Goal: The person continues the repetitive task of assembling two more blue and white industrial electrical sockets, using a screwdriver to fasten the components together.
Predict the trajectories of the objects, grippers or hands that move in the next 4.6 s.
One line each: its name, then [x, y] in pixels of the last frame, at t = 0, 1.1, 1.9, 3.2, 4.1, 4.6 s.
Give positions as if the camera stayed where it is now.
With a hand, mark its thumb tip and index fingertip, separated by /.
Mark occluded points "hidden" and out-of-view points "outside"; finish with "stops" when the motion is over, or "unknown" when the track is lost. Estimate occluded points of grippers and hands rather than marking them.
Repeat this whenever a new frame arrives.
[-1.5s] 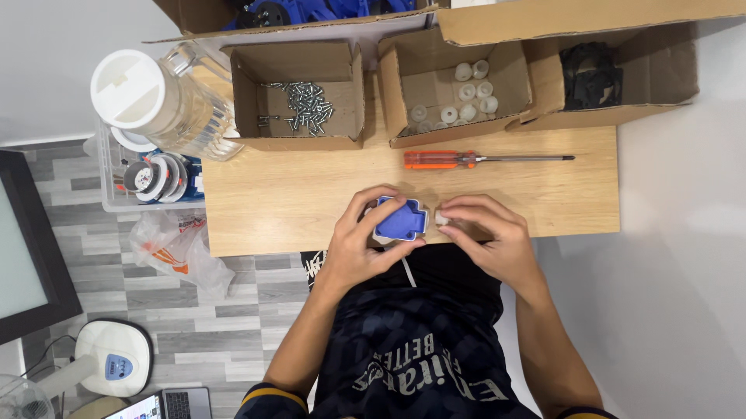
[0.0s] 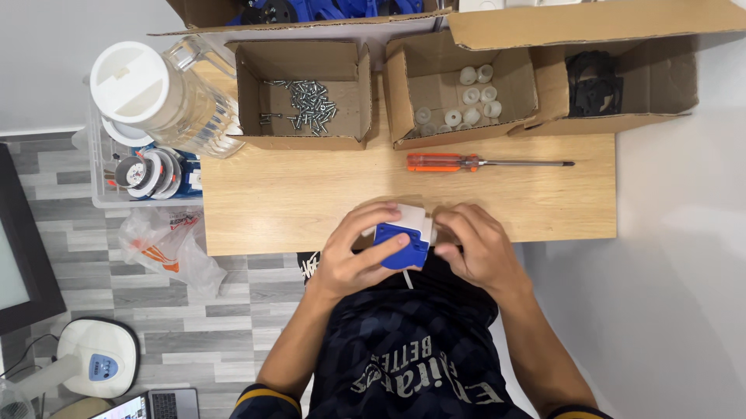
blue and white industrial socket: [402, 237] [401, 243] [402, 246] [384, 220] stops
orange-handled screwdriver: [474, 163] [474, 163] [474, 163] [514, 189] [381, 112] [432, 127]
left hand: [417, 253]/[413, 242] [407, 260]/[411, 267] [408, 263]/[412, 269] [409, 237]/[382, 202] [405, 237]/[394, 204] [406, 241]/[391, 204]
right hand: [431, 249]/[430, 222] [440, 235]/[430, 250] [437, 227]/[430, 249] [501, 208]/[507, 174] [388, 127]/[403, 121] [448, 145]/[477, 147]

